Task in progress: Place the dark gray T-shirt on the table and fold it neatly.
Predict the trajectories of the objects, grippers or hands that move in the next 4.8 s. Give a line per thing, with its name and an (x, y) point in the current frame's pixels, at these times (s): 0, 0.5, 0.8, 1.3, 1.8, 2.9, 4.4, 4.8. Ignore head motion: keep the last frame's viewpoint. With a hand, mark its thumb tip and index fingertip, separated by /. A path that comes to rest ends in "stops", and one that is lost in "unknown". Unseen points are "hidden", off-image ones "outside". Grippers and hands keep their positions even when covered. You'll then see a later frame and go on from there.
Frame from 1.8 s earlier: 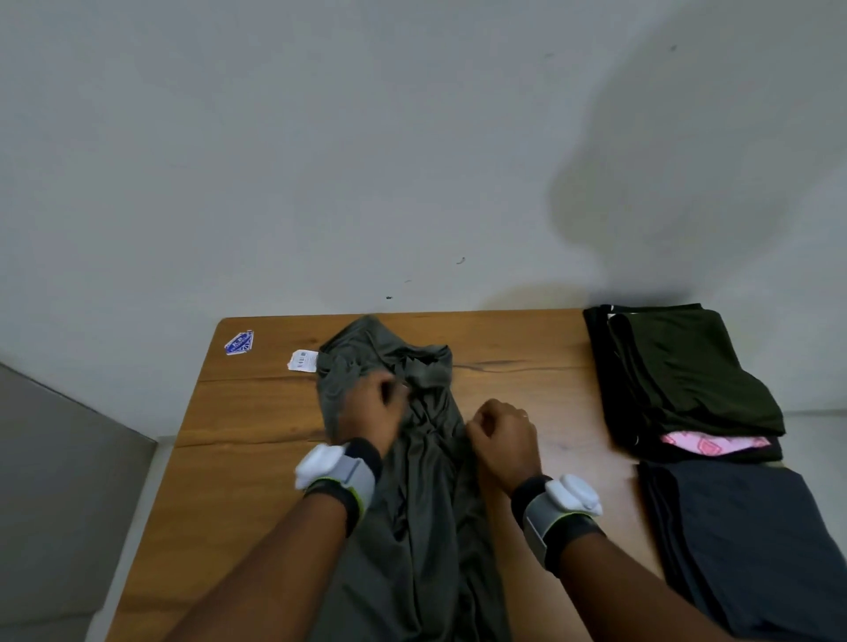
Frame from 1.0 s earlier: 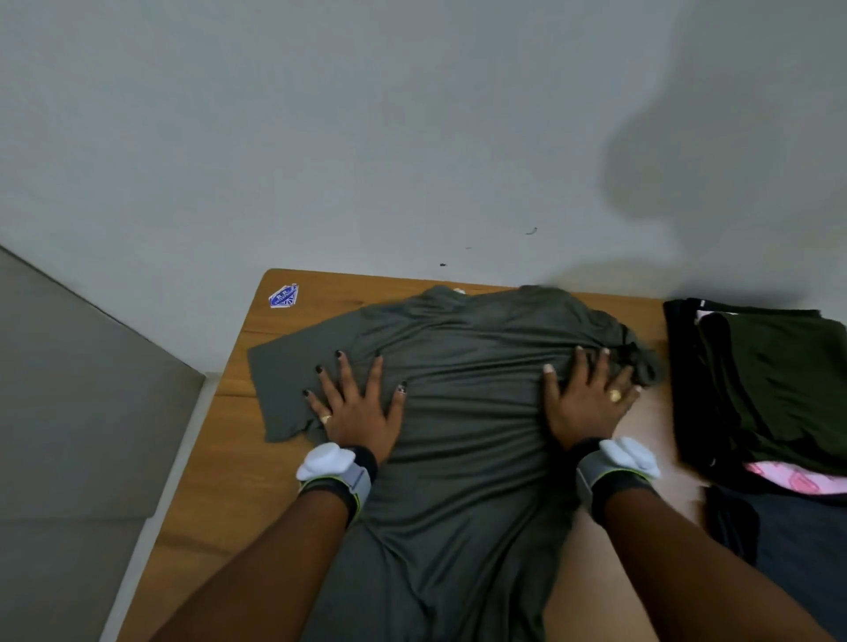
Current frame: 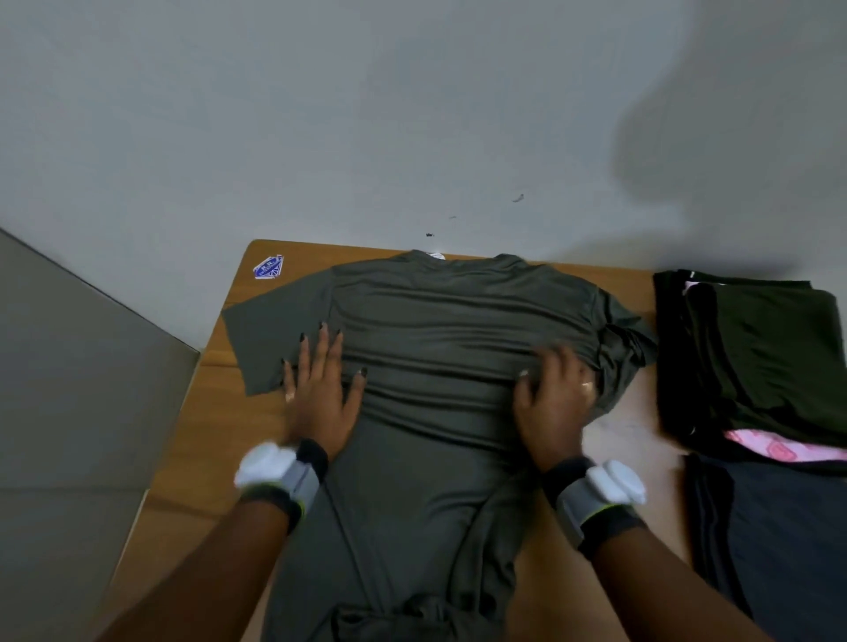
dark gray T-shirt: (426, 424) (431, 431) (417, 457) (400, 489) (407, 486) (422, 469) (404, 466) (419, 490)
left hand: (363, 374)/(341, 338) (353, 463)/(333, 420) (332, 545)/(298, 483) (299, 598)/(278, 524) (298, 605)/(288, 536) (343, 529)/(321, 473) (164, 356)/(160, 359) (331, 339)/(319, 341)
right hand: (529, 374)/(539, 358) (557, 504)/(586, 461) (439, 583)/(454, 556) (442, 616)/(469, 593) (599, 627)/outside (449, 542)/(488, 490) (612, 365)/(632, 372) (506, 352)/(505, 331)

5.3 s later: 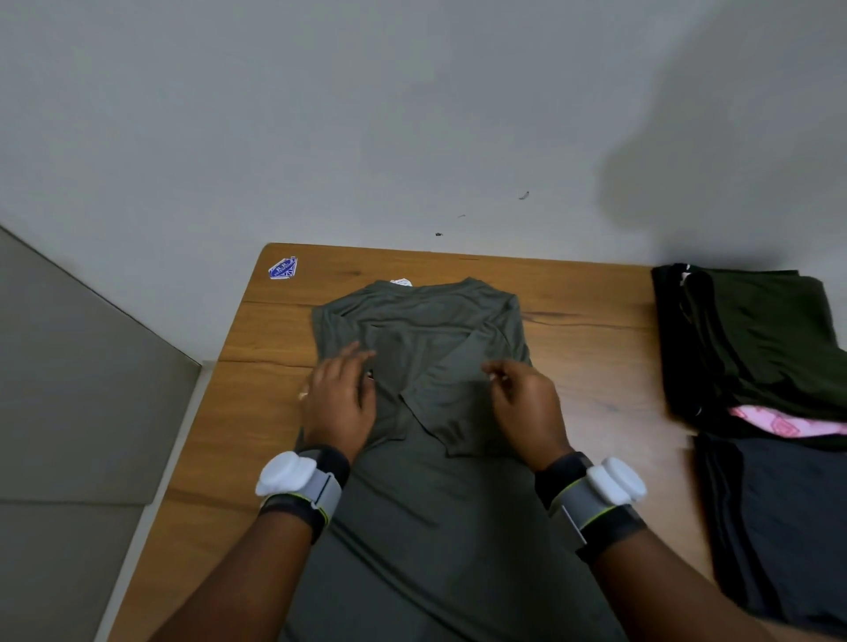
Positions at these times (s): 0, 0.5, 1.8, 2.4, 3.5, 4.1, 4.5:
dark gray T-shirt: (439, 470) (432, 465) (432, 448) (431, 436) (424, 463) (409, 492) (387, 497)
left hand: (366, 377)/(370, 355) (319, 397)/(303, 402) (459, 374)/(437, 371) (456, 347)/(447, 350) (438, 439)/(429, 402) (446, 446)/(437, 401) (445, 450)/(435, 400)
right hand: (496, 381)/(485, 370) (365, 334)/(367, 330) (502, 297)/(510, 303) (497, 293)/(512, 300) (508, 489)/(530, 477) outside/(558, 600) outside/(455, 630)

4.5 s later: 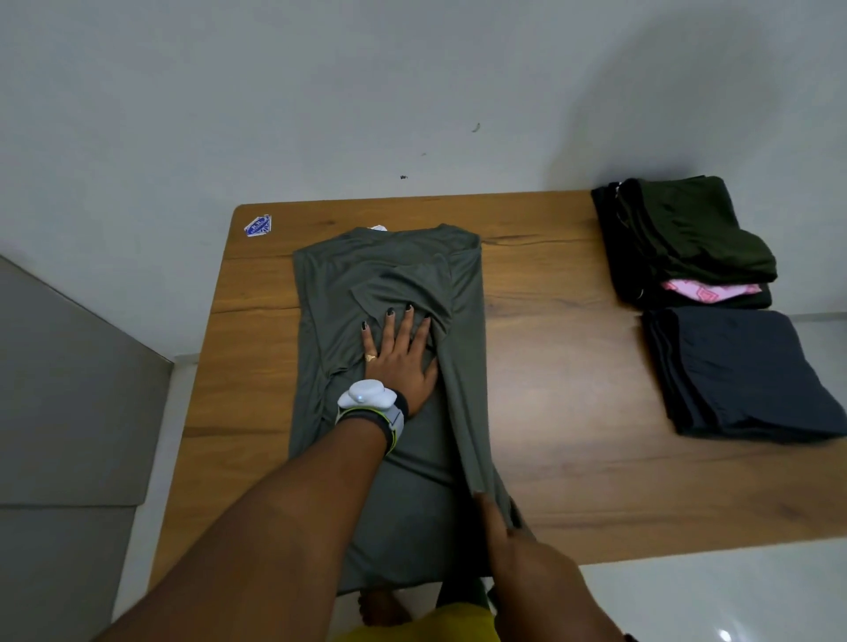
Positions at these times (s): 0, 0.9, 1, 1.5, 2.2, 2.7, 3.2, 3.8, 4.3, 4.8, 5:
dark gray T-shirt: (394, 397) (406, 360) (408, 350) (404, 357) (418, 370) (413, 383) (407, 386) (428, 383) (422, 365) (425, 329) (420, 324)
left hand: (438, 357)/(422, 322) (368, 274)/(334, 254) (372, 271)/(337, 249) (371, 240)/(340, 219) (450, 388)/(444, 379) (334, 455)/(304, 438) (330, 533)/(303, 470) (580, 607)/(577, 549) (405, 408)/(388, 377) (413, 310)/(411, 291) (375, 242)/(376, 223)
right hand: (500, 571)/(471, 479) (431, 261)/(453, 239) (433, 253)/(454, 229) (433, 228)/(451, 203) (459, 435)/(480, 442) (331, 340)/(342, 353) (348, 309)/(351, 306) (393, 323)/(386, 305) (422, 327)/(414, 319) (388, 253)/(378, 240) (384, 251)/(385, 245)

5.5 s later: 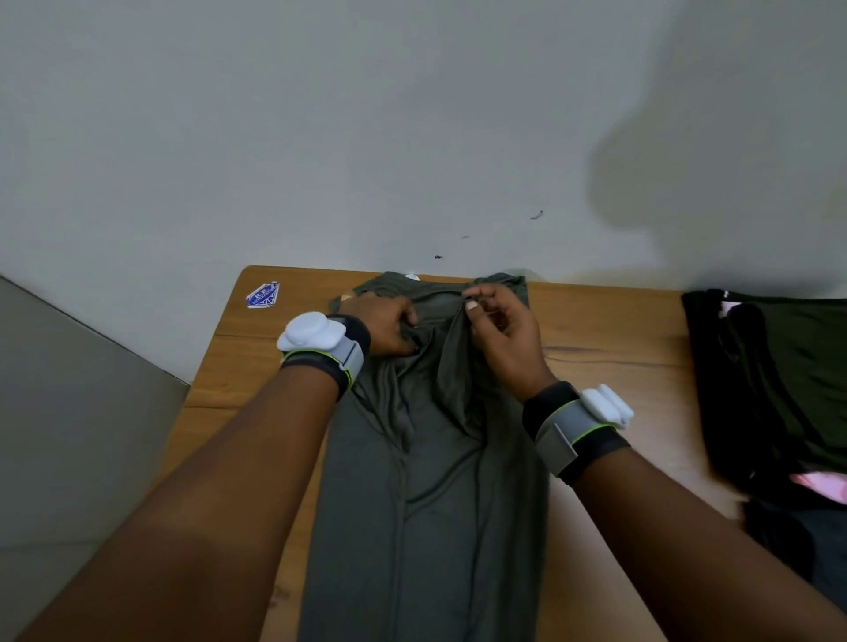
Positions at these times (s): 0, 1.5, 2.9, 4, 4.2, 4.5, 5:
dark gray T-shirt: (434, 457) (439, 474) (445, 565) (435, 624) (436, 622) (437, 625) (440, 619)
left hand: (415, 346)/(412, 326) (462, 342)/(455, 349) outside outside outside outside outside
right hand: (469, 304)/(463, 299) (466, 272)/(465, 265) outside outside outside outside outside

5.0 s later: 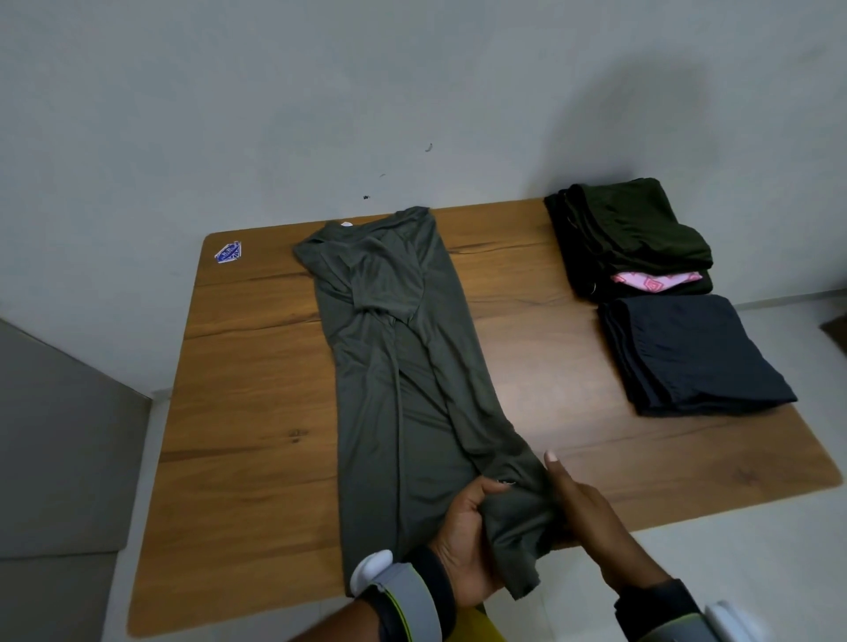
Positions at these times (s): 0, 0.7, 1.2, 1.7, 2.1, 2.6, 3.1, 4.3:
dark gray T-shirt: (413, 387) (419, 393) (412, 386) (408, 385) (409, 388) (410, 384) (414, 390) (399, 351)
left hand: (521, 498)/(558, 509) (540, 606)/(543, 596) (495, 606)/(469, 591) (410, 545)/(404, 533) (449, 555)/(426, 529) (395, 521)/(350, 478) (409, 568)/(398, 563) (339, 377)/(347, 384)
right hand: (547, 453)/(524, 489) (552, 562)/(553, 583) (476, 511)/(501, 524) (401, 465)/(412, 476) (422, 472)/(418, 471) (458, 490)/(468, 474) (527, 535)/(551, 536) (474, 352)/(464, 351)

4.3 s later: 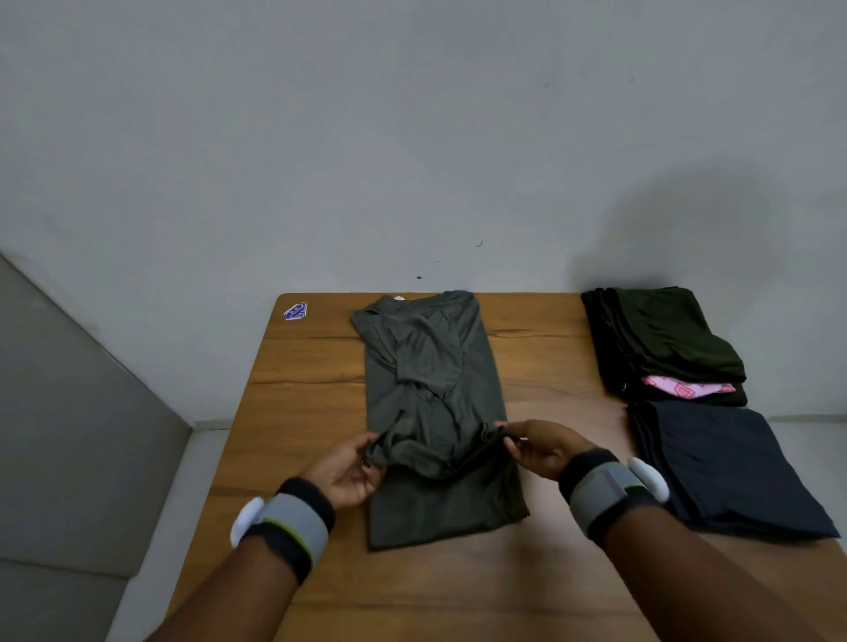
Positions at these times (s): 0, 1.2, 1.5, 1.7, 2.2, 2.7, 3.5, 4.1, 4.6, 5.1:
dark gray T-shirt: (434, 424) (437, 403) (437, 405) (437, 403) (437, 398) (441, 417) (449, 387) (448, 388) (449, 354) (441, 367)
left hand: (378, 440)/(385, 448) (387, 388)/(384, 386) (396, 398)/(393, 383) (386, 373)/(395, 375) (390, 383)/(380, 360) (397, 566)/(429, 505) (367, 362)/(383, 371) (414, 390)/(403, 380) (389, 320)/(380, 319) (381, 322)/(369, 310)
right hand: (503, 434)/(493, 432) (487, 385)/(475, 381) (482, 384)/(480, 386) (487, 378)/(477, 380) (487, 400)/(492, 397) (512, 523)/(507, 522) (509, 368)/(507, 377) (503, 390)/(498, 380) (508, 336)/(500, 334) (480, 318)/(479, 304)

